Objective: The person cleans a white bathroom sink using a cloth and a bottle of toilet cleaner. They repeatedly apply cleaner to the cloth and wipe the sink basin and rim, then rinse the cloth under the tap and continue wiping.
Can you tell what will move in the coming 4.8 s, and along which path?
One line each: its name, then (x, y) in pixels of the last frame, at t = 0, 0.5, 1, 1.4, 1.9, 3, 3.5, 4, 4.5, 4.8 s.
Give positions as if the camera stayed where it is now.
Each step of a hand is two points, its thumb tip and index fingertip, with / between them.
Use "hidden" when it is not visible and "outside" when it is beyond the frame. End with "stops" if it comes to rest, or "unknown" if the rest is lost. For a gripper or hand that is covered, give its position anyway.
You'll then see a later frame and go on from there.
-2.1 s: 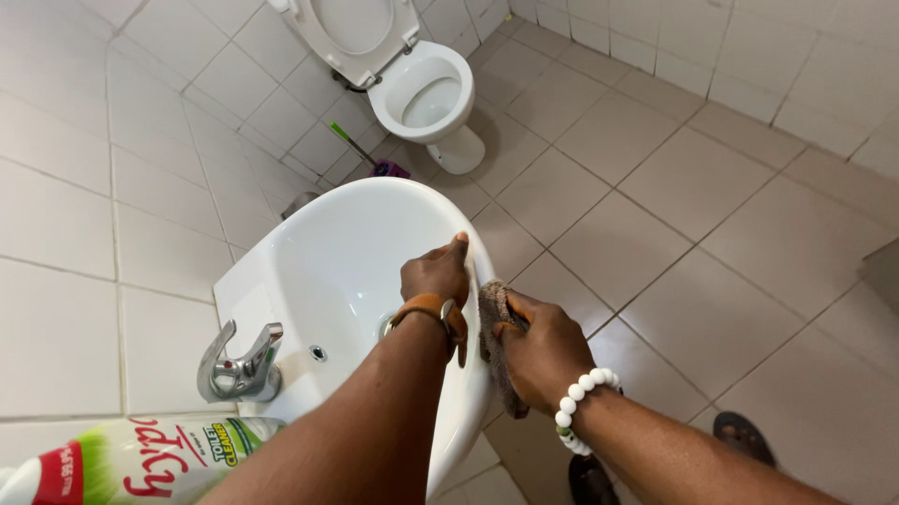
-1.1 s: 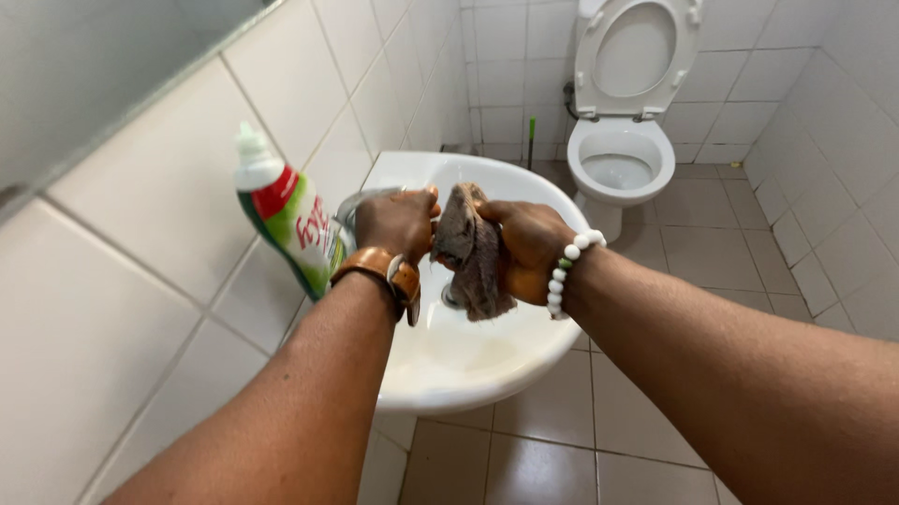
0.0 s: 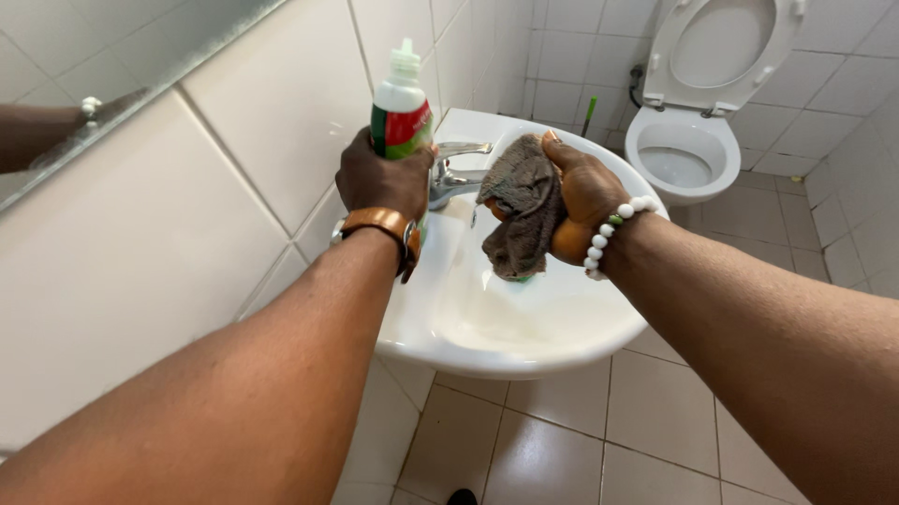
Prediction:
brown-grey cloth: (521, 208) (607, 220) (637, 232) (651, 234) (651, 243) (647, 238) (641, 234) (594, 208) (550, 204) (560, 201)
green and white toilet cleaner bottle: (402, 140) (519, 160) (548, 166) (548, 171) (531, 175) (521, 175) (520, 175) (496, 158) (433, 146) (435, 161)
left hand: (432, 147)/(399, 133) (555, 174)/(550, 137) (575, 194)/(587, 163) (577, 191)/(586, 163) (574, 196)/(582, 164) (575, 193)/(583, 157) (574, 194)/(580, 160) (527, 180)/(510, 135) (469, 133)/(438, 117) (474, 150)/(437, 135)
right hand: (550, 134)/(514, 153) (619, 186)/(608, 184) (662, 185)/(638, 189) (691, 174)/(658, 181) (705, 190)/(662, 197) (706, 180)/(660, 182) (701, 184)/(659, 187) (649, 159)/(604, 154) (592, 151)/(552, 156) (607, 142)/(566, 139)

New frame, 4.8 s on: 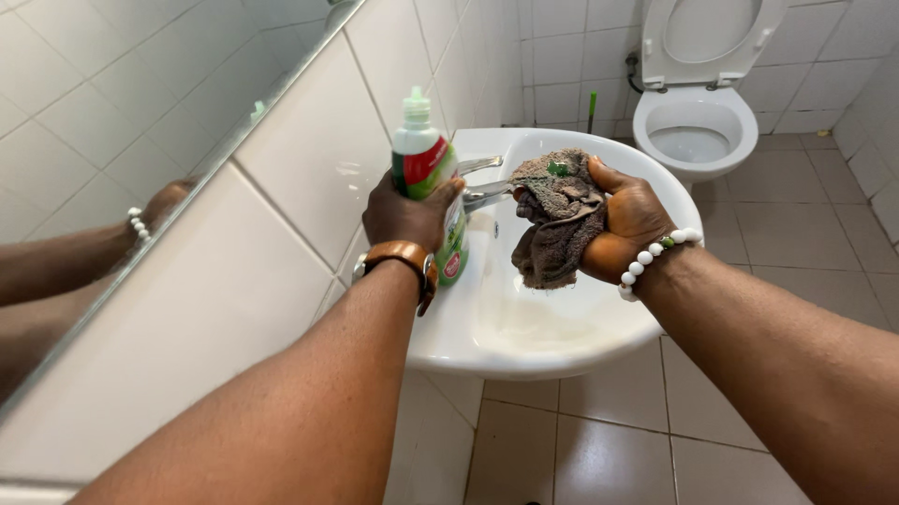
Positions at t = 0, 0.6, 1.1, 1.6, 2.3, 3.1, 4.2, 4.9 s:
brown-grey cloth: (558, 217) (579, 236) (574, 237) (563, 237) (559, 247) (558, 251) (631, 193) (836, 278)
green and white toilet cleaner bottle: (428, 194) (420, 165) stops
chrome tap lever: (478, 164) (478, 164) (492, 114) hidden hidden hidden (465, 147) (465, 147)
left hand: (464, 184)/(425, 176) (465, 258)/(449, 276) (521, 139)/(519, 148) (552, 141)/(545, 138) (555, 134)/(554, 130) (559, 129)/(560, 127) (594, 242)/(591, 226) (717, 247)/(709, 239)
right hand: (593, 154)/(552, 157) (616, 183)/(578, 190) (591, 185)/(570, 198) (575, 200)/(554, 197) (570, 206)/(555, 201) (569, 206)/(555, 203) (650, 157)/(617, 157) (876, 257)/(820, 245)

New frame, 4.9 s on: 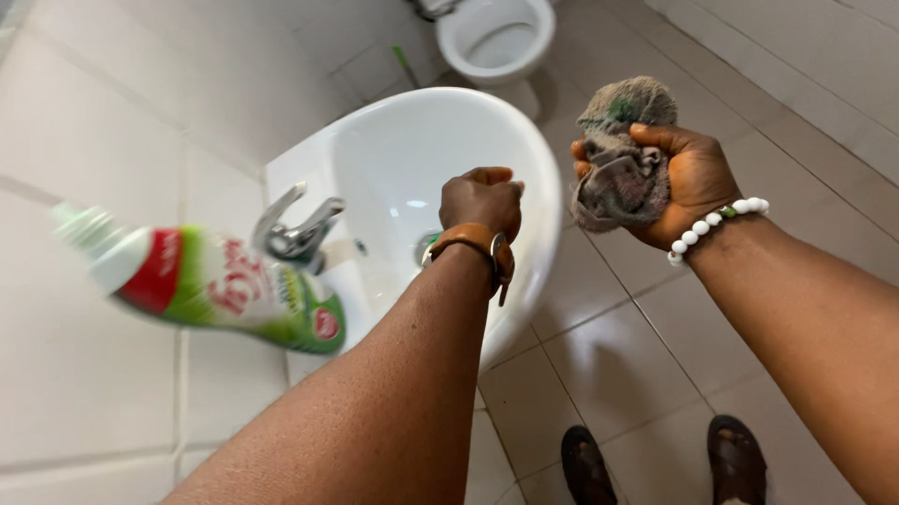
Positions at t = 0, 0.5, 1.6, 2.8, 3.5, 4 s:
brown-grey cloth: (622, 154) (604, 213) (567, 230) (550, 265) (571, 221) (574, 205)
left hand: (515, 186)/(510, 178) (565, 165)/(550, 165) (560, 143)/(540, 143) (550, 137)/(527, 139) (566, 129)/(543, 133) (569, 136)/(543, 139)
right hand: (635, 121)/(597, 127) (637, 162)/(607, 152) (591, 205)/(573, 188) (569, 222)/(544, 214) (595, 189)/(576, 183) (592, 198)/(584, 158)

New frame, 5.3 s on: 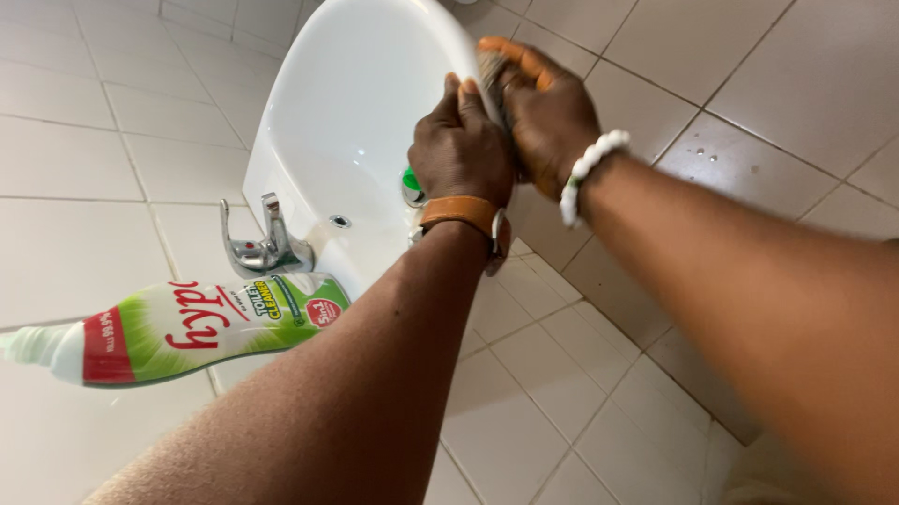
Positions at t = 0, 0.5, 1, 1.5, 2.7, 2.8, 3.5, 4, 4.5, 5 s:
brown-grey cloth: (496, 95) (506, 134) (524, 233) (502, 86) (515, 132) (512, 153) (497, 195) (491, 113) (485, 91) (510, 218)
left hand: (467, 88)/(465, 88) (472, 109)/(461, 108) (470, 99)/(453, 97) (482, 82)/(483, 86) (469, 101)/(457, 98) (470, 101)/(460, 99) (418, 137)/(450, 135) (435, 150)/(464, 150) (454, 138)/(477, 142) (484, 135)/(480, 137)
right hand: (515, 83)/(496, 49) (523, 130)/(505, 96) (538, 188)/(514, 175) (519, 63)/(495, 37) (527, 94)/(513, 73) (525, 123)/(508, 94) (496, 256)/(468, 201) (495, 124)/(497, 69) (492, 114)/(469, 56) (516, 241)/(517, 192)

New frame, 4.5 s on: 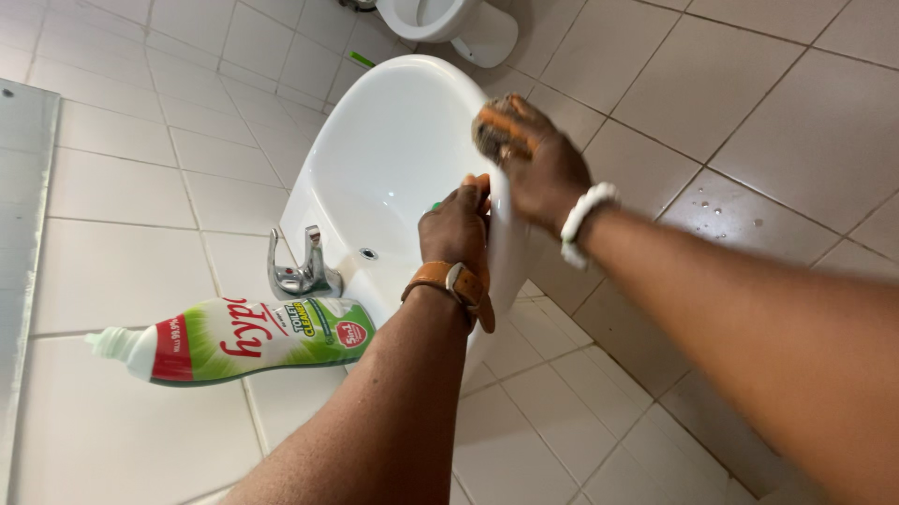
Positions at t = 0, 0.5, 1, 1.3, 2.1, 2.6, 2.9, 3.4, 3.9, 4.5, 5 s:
brown-grey cloth: (494, 133) (520, 236) (503, 178) (502, 134) (514, 147) (502, 126) (540, 241) (534, 225) (501, 254) (507, 268) (513, 165)
left hand: (470, 172)/(489, 175) (495, 168)/(492, 172) (486, 165)/(492, 166) (485, 162)/(484, 163) (485, 165)/(486, 165) (492, 156)/(488, 159) (501, 150)/(486, 151) (489, 153)/(479, 159) (471, 223)/(501, 234) (460, 227)/(500, 234) (487, 235)/(497, 247)
right hand: (501, 151)/(481, 107) (527, 255)/(525, 215) (513, 205)/(504, 155) (519, 150)/(498, 101) (516, 146)/(510, 117) (520, 137)/(505, 96) (542, 190)/(516, 201) (539, 194)/(520, 188) (514, 274)/(506, 211) (508, 301)/(491, 249) (512, 167)/(525, 136)

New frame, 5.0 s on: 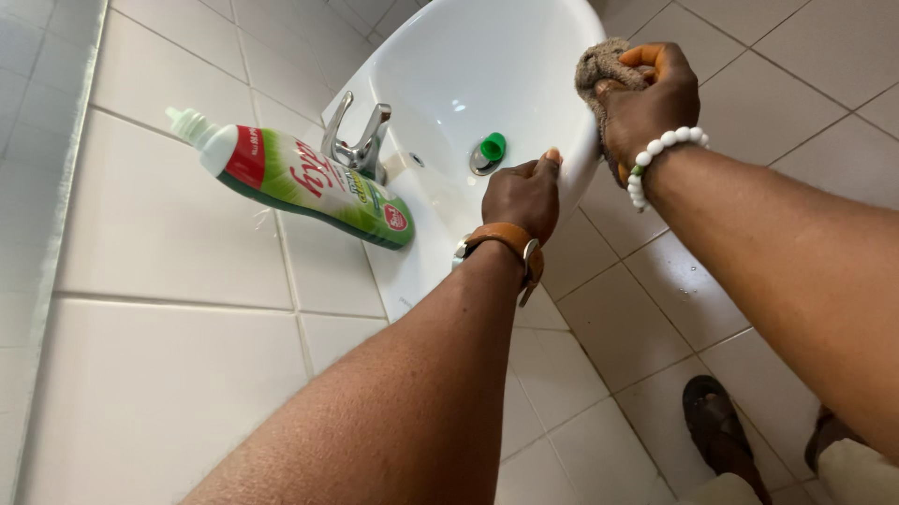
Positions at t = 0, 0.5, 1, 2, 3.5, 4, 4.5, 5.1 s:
brown-grey cloth: (604, 84) (578, 191) (579, 198) (592, 163) (585, 158) (611, 59) (612, 44) (599, 61)
left hand: (554, 150)/(554, 169) (554, 155)/(554, 165) (567, 148)/(560, 154) (577, 108)/(561, 100) (571, 96)/(557, 98) (585, 76)/(568, 77) (598, 13)/(574, 4) (594, 13)/(569, 11)
right hand: (604, 86)/(624, 58) (576, 196)/(591, 193) (586, 179)/(566, 166) (603, 118)/(583, 107) (582, 172)/(583, 144) (620, 75)/(615, 28) (617, 32)/(602, 13) (602, 44)/(580, 28)

